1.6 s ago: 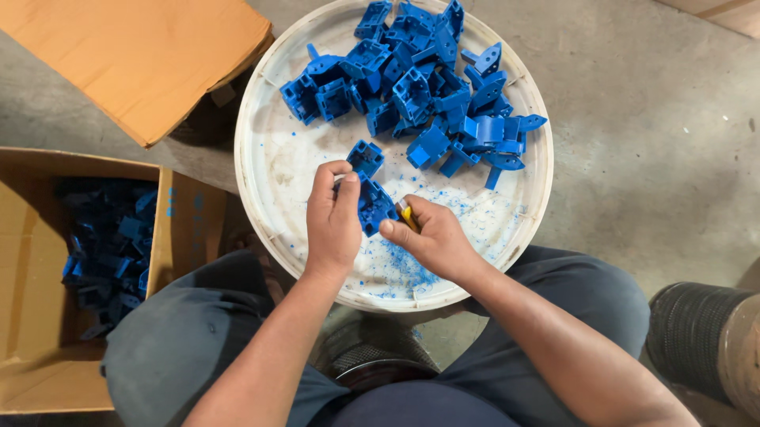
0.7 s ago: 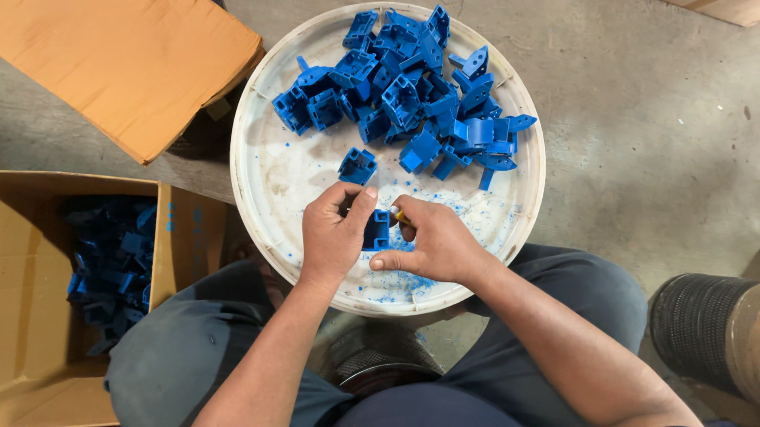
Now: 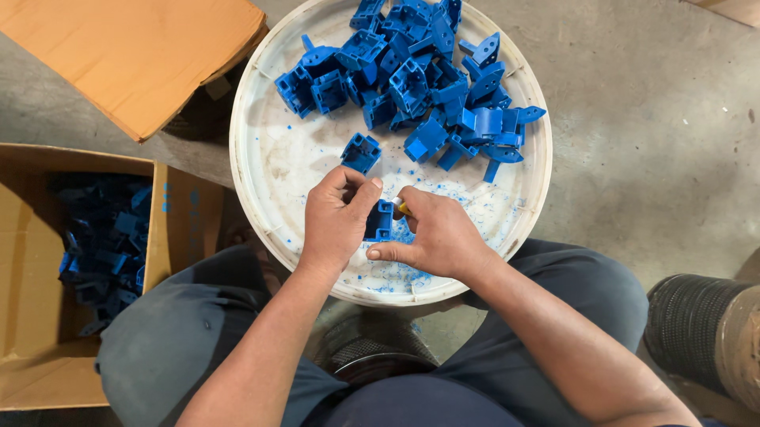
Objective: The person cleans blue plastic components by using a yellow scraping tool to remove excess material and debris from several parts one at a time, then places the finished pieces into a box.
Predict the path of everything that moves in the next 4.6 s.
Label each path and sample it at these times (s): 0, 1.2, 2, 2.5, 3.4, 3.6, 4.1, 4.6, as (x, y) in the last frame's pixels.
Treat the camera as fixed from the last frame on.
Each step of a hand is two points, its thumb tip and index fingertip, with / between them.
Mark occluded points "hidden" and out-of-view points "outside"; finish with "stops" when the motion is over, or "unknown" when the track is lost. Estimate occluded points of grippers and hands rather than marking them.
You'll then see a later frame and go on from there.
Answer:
blue plastic component: (378, 221) (375, 208) (376, 215) (377, 219) (378, 207) (380, 207) (371, 208) (377, 199)
left hand: (378, 183)/(370, 196) (364, 175)/(363, 182) (359, 179)/(370, 191) (366, 179)/(374, 199) (364, 178)/(367, 201) (368, 177)/(366, 201) (359, 172)/(358, 202) (374, 202)/(368, 195)
right hand: (371, 262)/(410, 219) (382, 230)/(400, 231) (376, 238)/(403, 214) (374, 240)/(405, 221) (370, 231)/(403, 211) (370, 229)/(406, 215) (372, 229)/(403, 225) (370, 229)/(405, 227)

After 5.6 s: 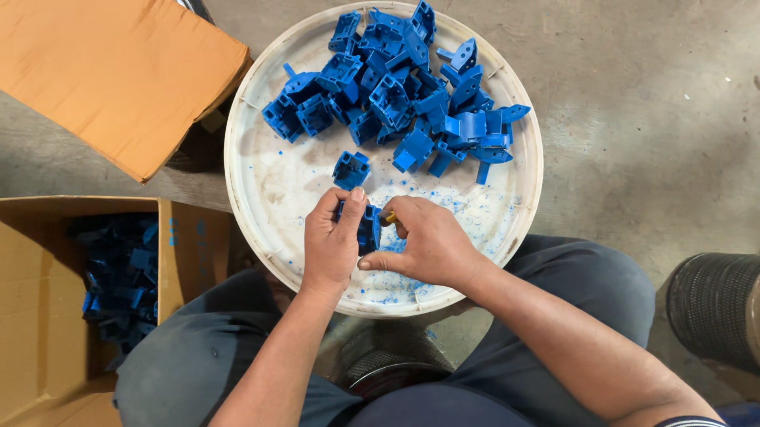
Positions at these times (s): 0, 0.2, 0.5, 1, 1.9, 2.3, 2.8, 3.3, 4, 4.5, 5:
blue plastic component: (367, 229) (368, 230) (368, 230) (368, 227) (365, 230) (368, 228) (365, 227) (366, 226) (362, 224) (355, 216) (358, 215)
yellow scraping knife: (389, 218) (389, 220) (389, 221) (389, 226) (386, 223) (386, 237) (387, 232) (387, 227) (386, 235) (390, 229) (394, 221)
left hand: (358, 193)/(365, 211) (361, 195)/(368, 212) (362, 195)/(367, 213) (362, 193)/(368, 212) (358, 188)/(364, 209) (359, 188)/(365, 209) (357, 188)/(362, 209) (358, 187)/(362, 210) (348, 184)/(356, 208) (325, 182)/(335, 193) (325, 190)/(335, 195)
right hand: (363, 274)/(389, 221) (364, 278)/(390, 224) (362, 276)/(393, 226) (361, 265)/(399, 229) (359, 277)/(387, 225) (359, 271)/(394, 241) (359, 269)/(391, 235) (360, 269)/(392, 232) (360, 265)/(393, 240) (361, 252)/(399, 244) (365, 240)/(398, 232)

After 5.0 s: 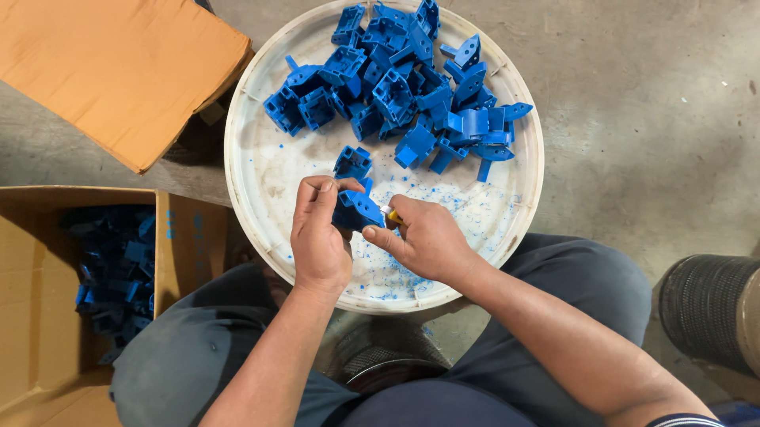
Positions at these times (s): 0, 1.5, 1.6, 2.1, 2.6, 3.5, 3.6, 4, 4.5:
blue plastic component: (357, 210) (358, 209) (357, 207) (371, 235) (367, 223) (382, 260) stops
yellow scraping knife: (393, 217) (392, 226) (392, 219) (390, 208) (403, 224) (425, 254) (428, 254) (414, 257) (416, 257)
left hand: (324, 184)/(335, 190) (325, 181)/(336, 189) (322, 181)/(335, 188) (365, 194)/(367, 205) (353, 188)/(355, 206) (374, 234)/(370, 237) (375, 237)/(371, 239) (379, 237)/(371, 240) (383, 235)/(372, 240)
right hand: (364, 236)/(397, 228) (367, 232)/(398, 240) (378, 222)/(392, 231) (388, 203)/(399, 203) (390, 242)/(402, 239) (414, 269)/(412, 247) (406, 281)/(416, 250) (386, 291)/(414, 263) (390, 288)/(418, 263)

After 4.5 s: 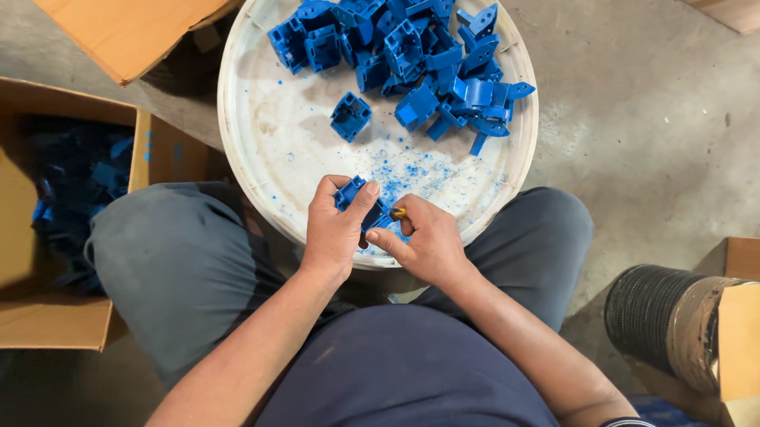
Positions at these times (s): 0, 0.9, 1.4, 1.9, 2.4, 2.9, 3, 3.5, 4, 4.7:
blue plastic component: (367, 205) (366, 209) (368, 209) (368, 209) (369, 208) (371, 210) (369, 210) (385, 226) (377, 224) (371, 226)
yellow scraping knife: (399, 213) (399, 215) (400, 216) (402, 216) (399, 220) (395, 225) (397, 221) (421, 239) (439, 223) (396, 239)
left hand: (373, 183)/(359, 189) (370, 185)/(358, 193) (373, 187)/(360, 194) (375, 187)/(362, 193) (379, 189)/(363, 195) (387, 192)/(364, 194) (383, 192)/(363, 197) (397, 204)/(385, 210) (390, 202)/(379, 206) (383, 204)/(372, 208)
right hand: (369, 239)/(399, 221) (369, 240)/(401, 224) (370, 238)/(402, 224) (371, 238)/(403, 226) (370, 237)/(404, 231) (367, 243)/(399, 231) (375, 242)/(398, 226) (404, 245)/(397, 234) (423, 218)/(422, 227) (365, 259)/(397, 240)

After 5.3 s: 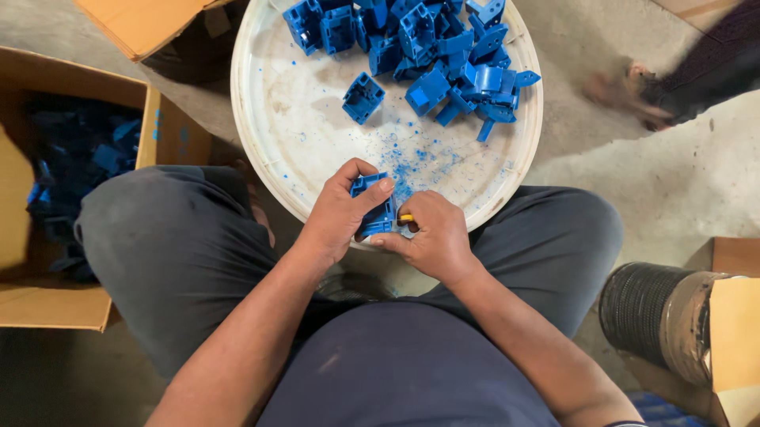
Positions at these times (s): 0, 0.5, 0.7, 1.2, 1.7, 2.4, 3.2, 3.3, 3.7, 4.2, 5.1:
blue plastic component: (374, 206) (395, 193) (390, 199) (433, 198) (376, 174) (375, 182) (377, 178) (377, 176) (377, 174) stops
yellow scraping knife: (406, 218) (422, 202) (413, 206) (444, 215) (398, 202) (388, 209) (395, 195) (396, 196) (398, 198) (399, 196) (400, 190)
left hand: (389, 181)/(379, 182) (362, 171)/(361, 165) (369, 180)/(386, 195) (430, 207)/(410, 194) (373, 144)/(371, 151) (375, 158)/(371, 162) (373, 152)/(364, 165) (373, 150)/(363, 163) (371, 149)/(360, 164) (370, 146)/(357, 161) (377, 147)/(377, 135)
right hand: (372, 242)/(407, 223) (402, 202)/(407, 211) (396, 209)/(394, 216) (454, 189)/(439, 171) (408, 216)/(389, 202) (396, 224)/(379, 215) (404, 215)/(399, 193) (403, 217)/(399, 189) (404, 217)/(400, 194) (406, 217)/(405, 202) (409, 204)/(388, 199)

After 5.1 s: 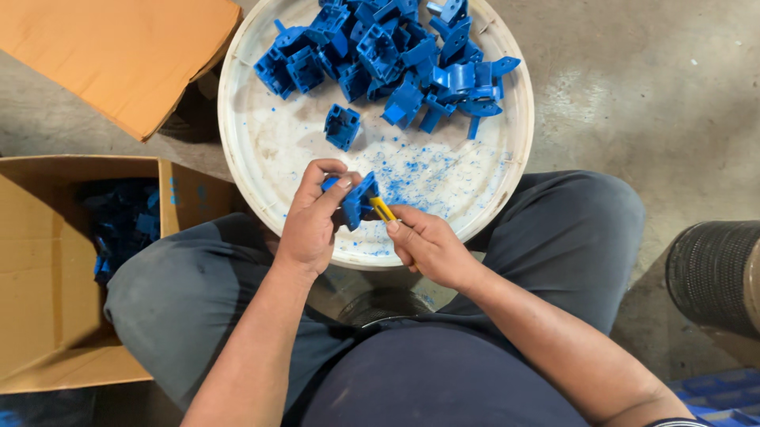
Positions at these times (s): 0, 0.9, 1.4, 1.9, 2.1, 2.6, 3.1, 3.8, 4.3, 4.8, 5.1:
blue plastic component: (356, 199) (348, 213) (348, 212) (344, 207) (345, 196) (352, 206) (363, 220) (347, 205) (350, 206) (348, 203) (347, 198)
yellow scraping knife: (384, 211) (368, 237) (358, 246) (382, 232) (394, 214) (387, 205) (406, 199) (373, 215) (373, 216) (370, 216) (373, 207)
left hand: (346, 179)/(346, 168) (345, 190)/(336, 197) (341, 191)/(335, 197) (333, 186)/(327, 189) (346, 190)/(339, 183) (338, 188)/(341, 178) (383, 245)/(376, 201) (364, 242)/(366, 194) (370, 244)/(369, 196) (374, 234)/(364, 197) (381, 222)/(363, 188)
right hand: (392, 223)/(377, 222) (372, 250)/(383, 254) (363, 258)/(366, 263) (378, 246)/(382, 239) (393, 228)/(404, 228) (386, 223)/(379, 227) (397, 217)/(389, 202) (376, 225)/(381, 212) (376, 228)/(382, 213) (383, 226)/(378, 206) (390, 219)/(377, 199)

